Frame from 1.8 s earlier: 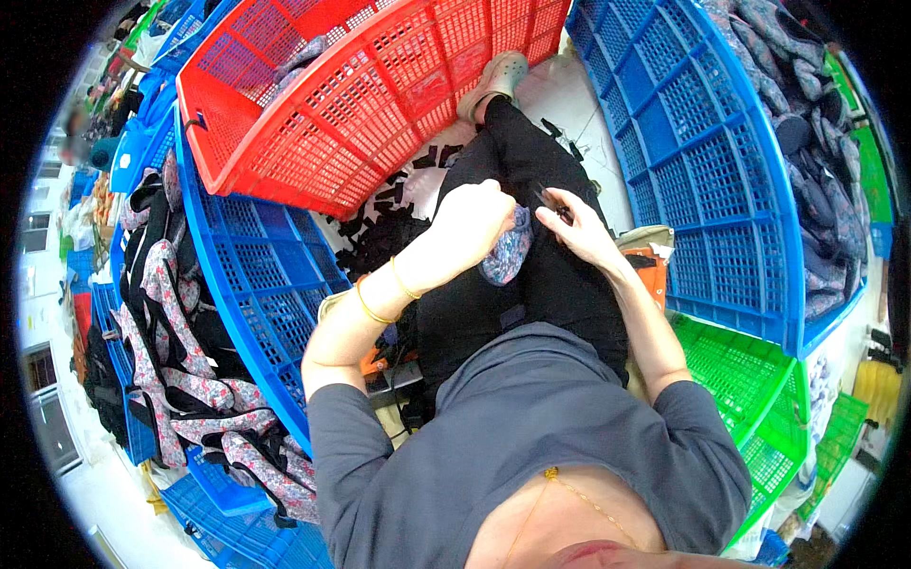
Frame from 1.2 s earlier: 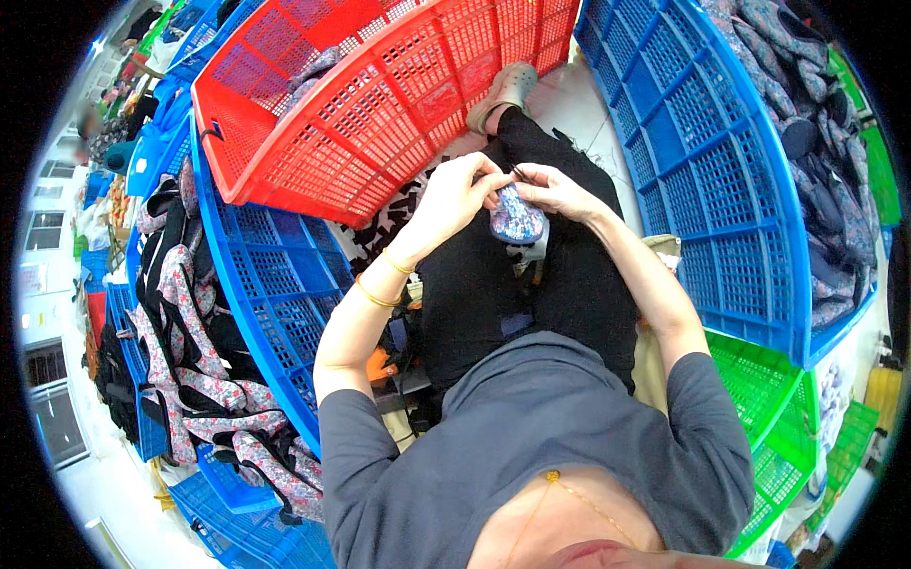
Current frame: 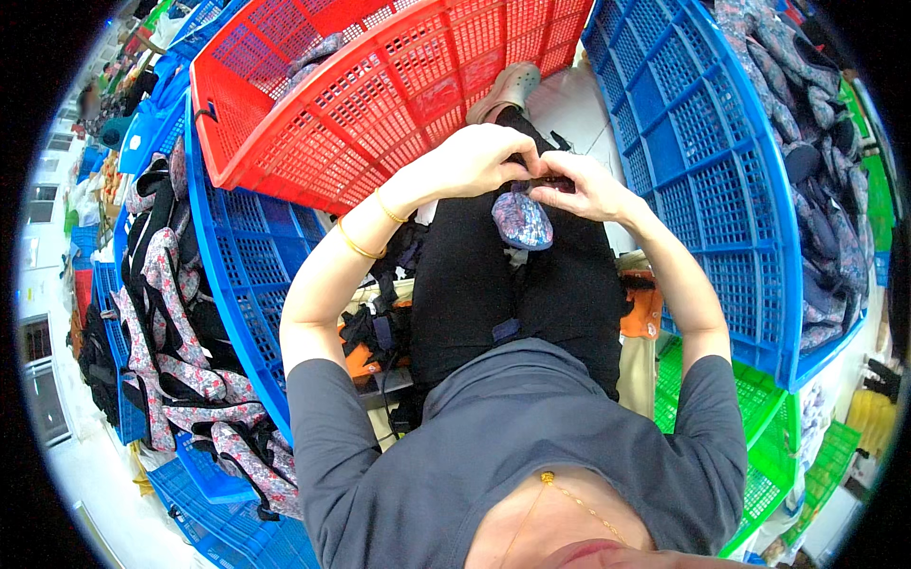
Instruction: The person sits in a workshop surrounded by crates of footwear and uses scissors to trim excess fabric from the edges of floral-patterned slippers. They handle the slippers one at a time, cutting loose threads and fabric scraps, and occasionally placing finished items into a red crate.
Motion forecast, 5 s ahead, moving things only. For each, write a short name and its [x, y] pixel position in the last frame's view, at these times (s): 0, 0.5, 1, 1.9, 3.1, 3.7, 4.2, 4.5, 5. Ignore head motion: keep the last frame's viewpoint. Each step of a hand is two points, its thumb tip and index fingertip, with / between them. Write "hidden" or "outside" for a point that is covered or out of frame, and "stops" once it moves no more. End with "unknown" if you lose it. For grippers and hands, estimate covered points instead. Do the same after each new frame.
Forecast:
small dark thread snips: [547, 182] [547, 182] [574, 161] [546, 220] hidden hidden hidden [559, 211] [563, 232]
blue floral slipper: [521, 220] [523, 218] [523, 220] [524, 234] outside hidden hidden hidden hidden
blue floral slipper: hidden hidden hidden hidden [799, 164] [800, 204] [515, 178] [511, 224] [511, 240]
left hand: [527, 175]/[532, 166] [520, 168]/[523, 162] [477, 136]/[474, 125] [518, 229]/[525, 220] [385, 35]/[372, 5] [551, 124]/[567, 113] [516, 178]/[507, 139] [505, 243]/[504, 219] [489, 268]/[499, 245]
right hand: [536, 200]/[536, 178] [541, 194]/[544, 183] [571, 174]/[570, 164] [537, 228]/[539, 212] [803, 158]/[817, 162] [793, 240]/[824, 225] [555, 224]/[558, 204] [538, 211]/[529, 205] [531, 244]/[530, 235]

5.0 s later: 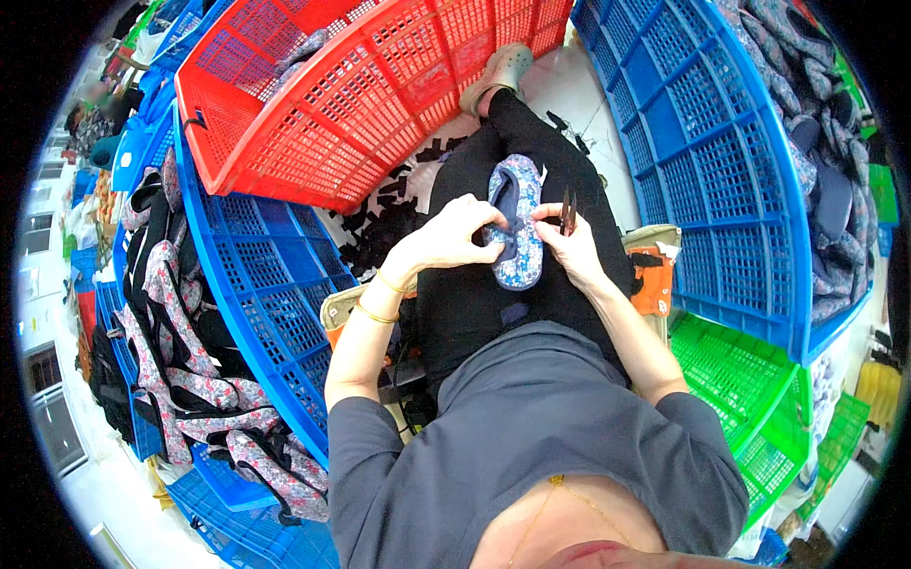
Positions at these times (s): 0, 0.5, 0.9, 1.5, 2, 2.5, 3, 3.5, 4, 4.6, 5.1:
small dark thread snips: [568, 212] [568, 215] [570, 212] [569, 207] [564, 179] [567, 176] [590, 190] [581, 213] [582, 198] [552, 220] [589, 178]
blue floral slipper: [515, 223] [515, 230] [520, 233] [524, 224] [528, 213] [528, 219] [529, 223] [515, 175] [509, 171] [530, 199] [535, 200]
left hand: [494, 253]/[504, 228] [500, 249]/[512, 230] [514, 244]/[528, 227] [521, 187]/[531, 179] [535, 163]/[540, 158] [540, 169]/[543, 163] [519, 192]/[516, 176] [537, 268]/[540, 255] [528, 238]/[523, 219] [532, 238]/[529, 217] [537, 238]/[533, 218]
right hand: [536, 226]/[534, 216] [542, 233]/[539, 222] [542, 227]/[539, 217] [561, 222]/[563, 195] [547, 192]/[549, 171] [546, 195]/[548, 179] [580, 199]/[572, 198] [549, 229]/[544, 203] [551, 205]/[559, 177] [544, 231]/[549, 207] [589, 181]/[585, 176]

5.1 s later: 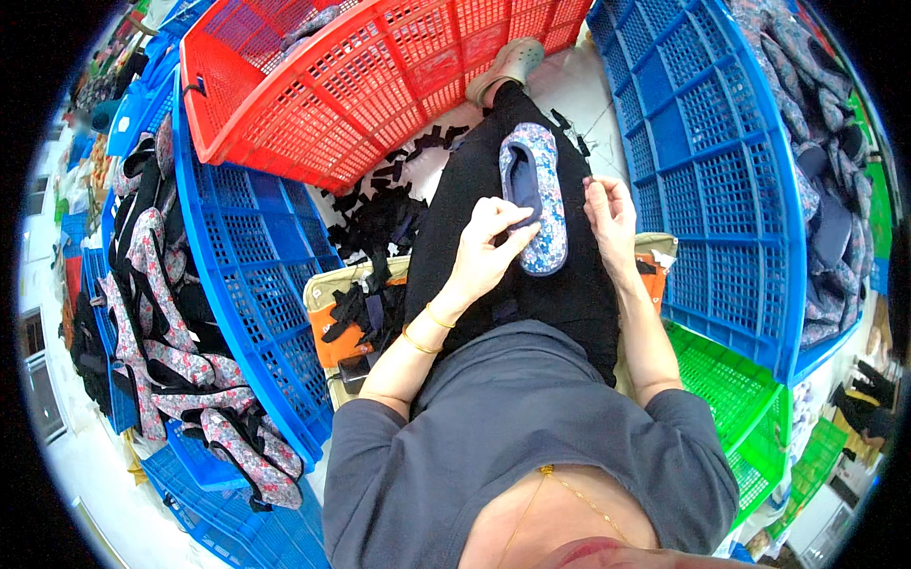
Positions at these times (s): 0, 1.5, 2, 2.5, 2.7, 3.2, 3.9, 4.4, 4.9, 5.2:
small dark thread snips: [591, 179] hidden hidden [863, 263] [740, 229] [673, 215] [592, 204] [577, 186] [583, 169] [580, 163]
blue floral slipper: [534, 196] [508, 253] outside hidden hidden hidden hidden hidden hidden hidden
blue floral slipper: [831, 230] [831, 230] [831, 233] [822, 172] [681, 141] [565, 217] [538, 217] [535, 204] stops
left hand: [532, 235]/[530, 215] [515, 235]/[522, 215] [369, 68]/[393, 58] [556, 169]/[562, 139] [645, 279]/[648, 189] [557, 250]/[560, 221] [539, 183]/[540, 175] [556, 158]/[552, 153] [562, 153]/[554, 143] [570, 150]/[561, 140]
right hand: [590, 183]/[586, 177] [576, 217]/[577, 206] [838, 249]/[845, 259] [854, 253]/[842, 223] [731, 224]/[714, 205] [575, 269]/[569, 247] [571, 209]/[577, 172] [566, 200]/[568, 168] [568, 181]/[576, 163] [563, 179]/[573, 158]

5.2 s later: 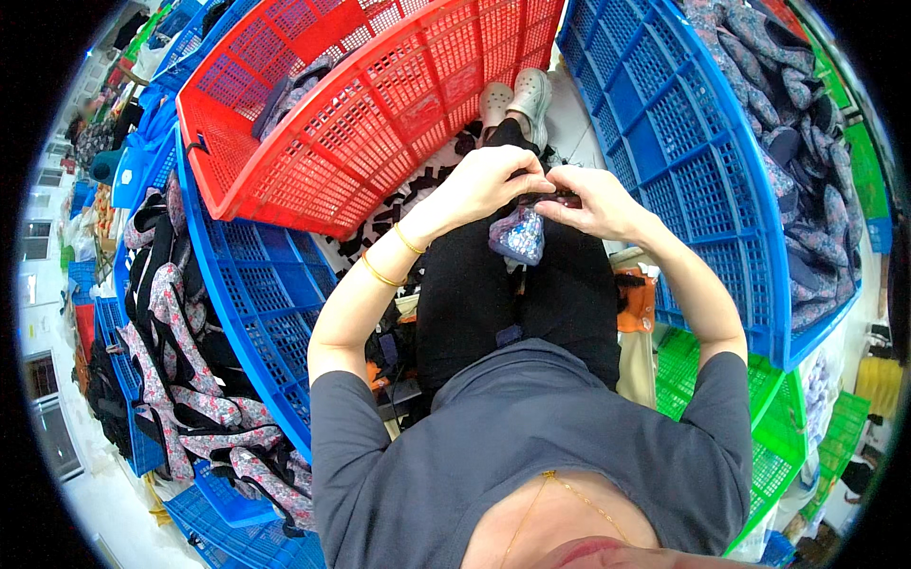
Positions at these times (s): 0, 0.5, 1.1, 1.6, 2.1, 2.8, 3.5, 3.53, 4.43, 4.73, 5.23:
small dark thread snips: [555, 196] [576, 175] [550, 236] [536, 243] hidden hidden hidden hidden [558, 210] [553, 202] hidden
blue floral slipper: [517, 233] [522, 236] [506, 255] [504, 268] [533, 232] [552, 170] [512, 234] [511, 234] [503, 240] [508, 245] [431, 140]
left hand: [544, 187]/[536, 178] [495, 129]/[490, 124] [508, 239]/[519, 233] [511, 253]/[519, 243] [532, 267]/[545, 250] [540, 264]/[536, 241] [513, 245]/[496, 207] [512, 247]/[495, 208] [502, 253]/[492, 211] [506, 260]/[499, 214] [419, 151]/[413, 111]
right hand: [541, 213]/[549, 192] [563, 188]/[566, 177] [540, 244]/[544, 223] [532, 253]/[535, 234] [567, 236]/[547, 246] [580, 218]/[563, 201] [553, 209]/[557, 194] [552, 209]/[557, 194] [546, 216]/[554, 203] [542, 214]/[552, 196] [572, 205]/[574, 186]

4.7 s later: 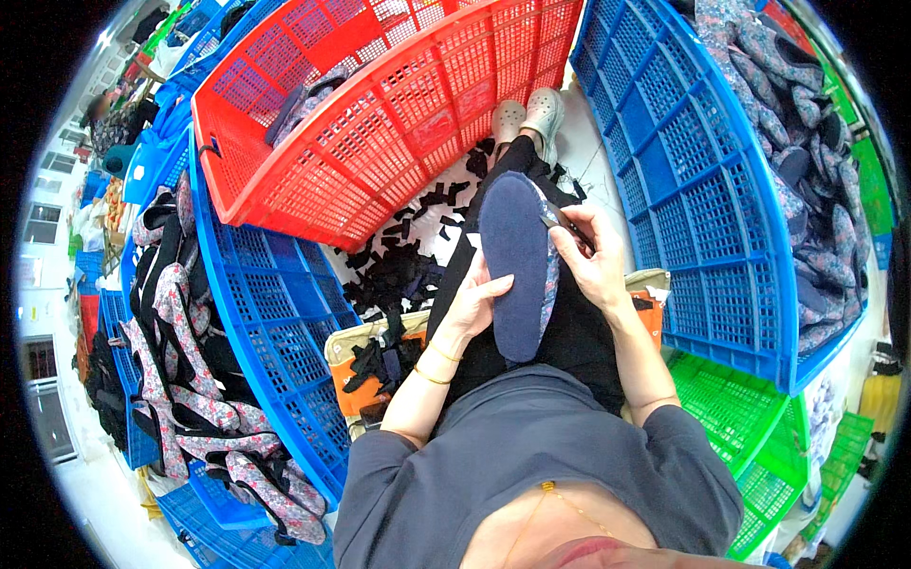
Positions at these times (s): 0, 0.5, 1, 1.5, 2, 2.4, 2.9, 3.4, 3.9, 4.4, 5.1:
small dark thread snips: [564, 223] hidden hidden hidden hidden hidden hidden hidden hidden [585, 233] [606, 227]
blue floral slipper: [517, 265] [442, 156] [392, 111] [344, 71] [344, 71] [344, 71] [344, 71] hidden hidden hidden hidden
blue floral slipper: hidden hidden [744, 89] [780, 110] [549, 204] [536, 212] [537, 222] [532, 217] [530, 229] [536, 257] [536, 268]
left hand: [514, 280]/[509, 233] [431, 167]/[426, 125] [473, 163]/[456, 137] [507, 225]/[509, 207] [532, 197]/[519, 167] [528, 242]/[520, 206] [532, 251]/[529, 216] [532, 240]/[528, 212] [537, 201]/[545, 177] [536, 251]/[547, 211] [558, 244]/[555, 238]
right hand: [552, 235]/[563, 217] [582, 226]/[585, 207] [739, 86]/[753, 95] [807, 107]/[811, 114] [566, 290]/[560, 280] [567, 230]/[573, 209] [547, 242]/[555, 225] [543, 241]/[553, 215] [543, 256]/[553, 221] [553, 244]/[550, 221] [573, 224]/[571, 227]

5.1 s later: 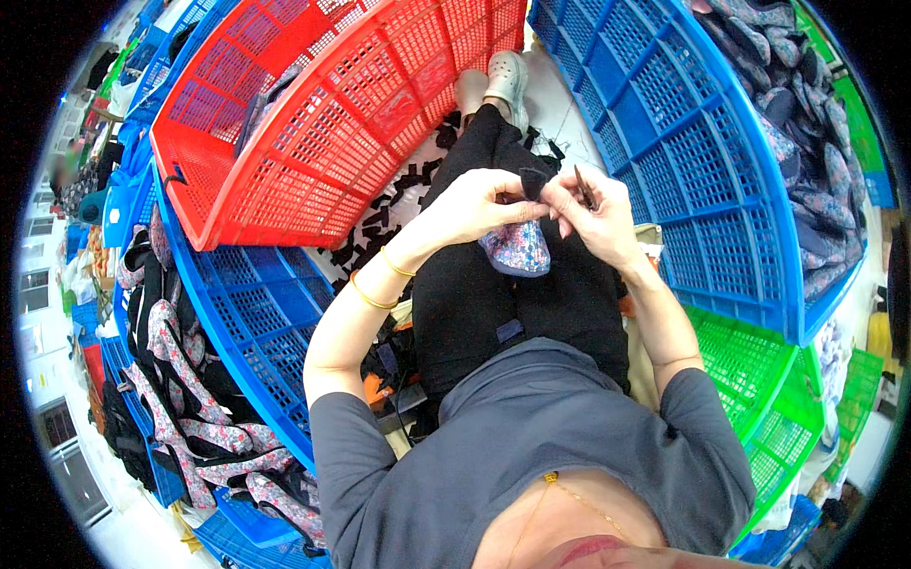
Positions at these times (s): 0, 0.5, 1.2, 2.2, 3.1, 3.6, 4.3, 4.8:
small dark thread snips: [585, 189] [551, 180] [542, 157] [574, 178] [538, 229] [570, 200] [598, 256] [545, 242]
blue floral slipper: [515, 242] [506, 205] [505, 198] [510, 231] [507, 257] [508, 249] [508, 232] [508, 217]
left hand: [536, 213]/[533, 207] [513, 165]/[512, 156] [518, 147]/[521, 136] [505, 192]/[506, 194] [497, 238]/[507, 226] [504, 243]/[506, 216] [544, 264]/[541, 248] [526, 219]/[525, 220]
right hand: [548, 191]/[546, 194] [555, 186]/[549, 171] [520, 171]/[527, 151] [541, 193]/[542, 182] [528, 241]/[530, 217] [568, 204]/[559, 204] [565, 256]/[562, 250] [538, 258]/[549, 231]

